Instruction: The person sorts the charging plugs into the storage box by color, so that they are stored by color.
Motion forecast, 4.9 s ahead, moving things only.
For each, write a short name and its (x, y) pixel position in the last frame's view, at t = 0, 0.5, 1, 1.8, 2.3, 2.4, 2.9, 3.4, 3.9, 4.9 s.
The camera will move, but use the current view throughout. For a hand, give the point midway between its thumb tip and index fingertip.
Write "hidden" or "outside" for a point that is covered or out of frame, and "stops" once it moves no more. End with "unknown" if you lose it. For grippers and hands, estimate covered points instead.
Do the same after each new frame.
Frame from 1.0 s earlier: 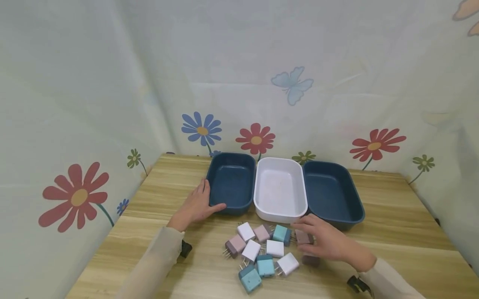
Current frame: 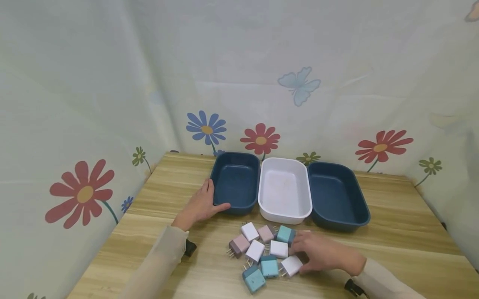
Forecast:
white charging plug: (292, 265) (293, 265) (290, 252) (278, 214) (272, 200) (271, 196) (263, 188) (256, 187) (253, 183) (248, 179)
right hand: (287, 261) (288, 261) (286, 249) (274, 214) (268, 199) (267, 197) (259, 189) (253, 187) (250, 184) (246, 179)

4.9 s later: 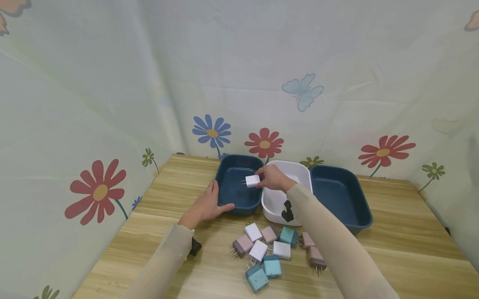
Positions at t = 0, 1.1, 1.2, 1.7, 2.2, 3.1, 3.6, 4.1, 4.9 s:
right hand: (250, 180) (260, 176) (262, 177) (273, 190) (279, 208) (277, 244) (274, 246) stops

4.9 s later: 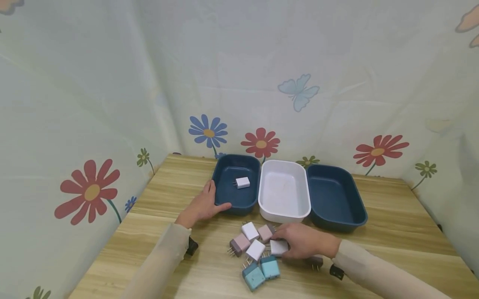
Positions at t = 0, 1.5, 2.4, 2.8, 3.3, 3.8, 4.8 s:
white charging plug: (279, 247) (272, 217) (261, 200) (254, 195) (251, 191) (250, 189) (250, 185)
right hand: (270, 245) (264, 217) (254, 200) (248, 194) (245, 191) (243, 188) (245, 184)

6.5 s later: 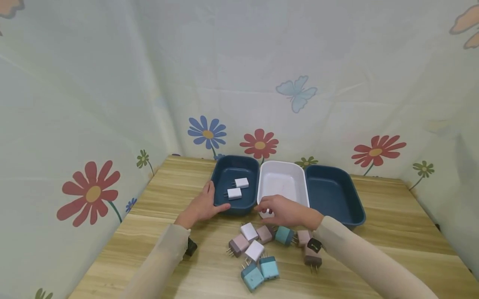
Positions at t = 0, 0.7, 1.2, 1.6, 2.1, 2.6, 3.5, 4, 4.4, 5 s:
white charging plug: (254, 250) (254, 250) (254, 251) (254, 251) (254, 251) (254, 251) (254, 248) (254, 241) (257, 230) (258, 205)
right hand: (253, 215) (250, 236) (248, 245) (250, 246) (251, 246) (250, 246) (249, 242) (252, 236) (253, 228) (255, 204)

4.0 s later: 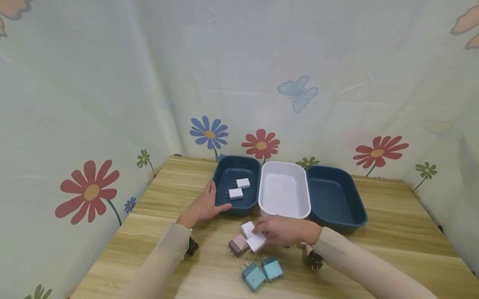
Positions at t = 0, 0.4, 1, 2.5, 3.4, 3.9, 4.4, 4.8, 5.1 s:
white charging plug: (256, 242) (258, 230) (260, 205) (241, 200) (232, 203) stops
right hand: (253, 236) (255, 228) (257, 204) (239, 198) (239, 195) (245, 205) (246, 223) (245, 229) (244, 231)

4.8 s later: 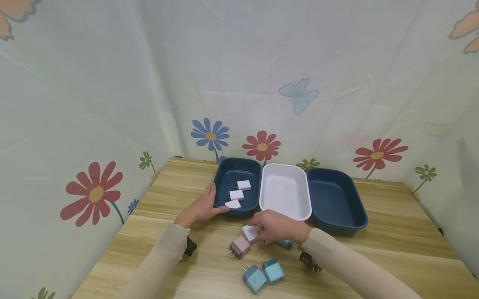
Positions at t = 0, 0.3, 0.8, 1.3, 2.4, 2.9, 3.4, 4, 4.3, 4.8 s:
white charging plug: (250, 233) (250, 233) (250, 232) (249, 232) (254, 213) (255, 200) (252, 192) (251, 190) (251, 190) (247, 198)
right hand: (246, 230) (245, 232) (243, 231) (242, 231) (249, 212) (249, 200) (247, 191) (246, 189) (245, 190) (251, 187)

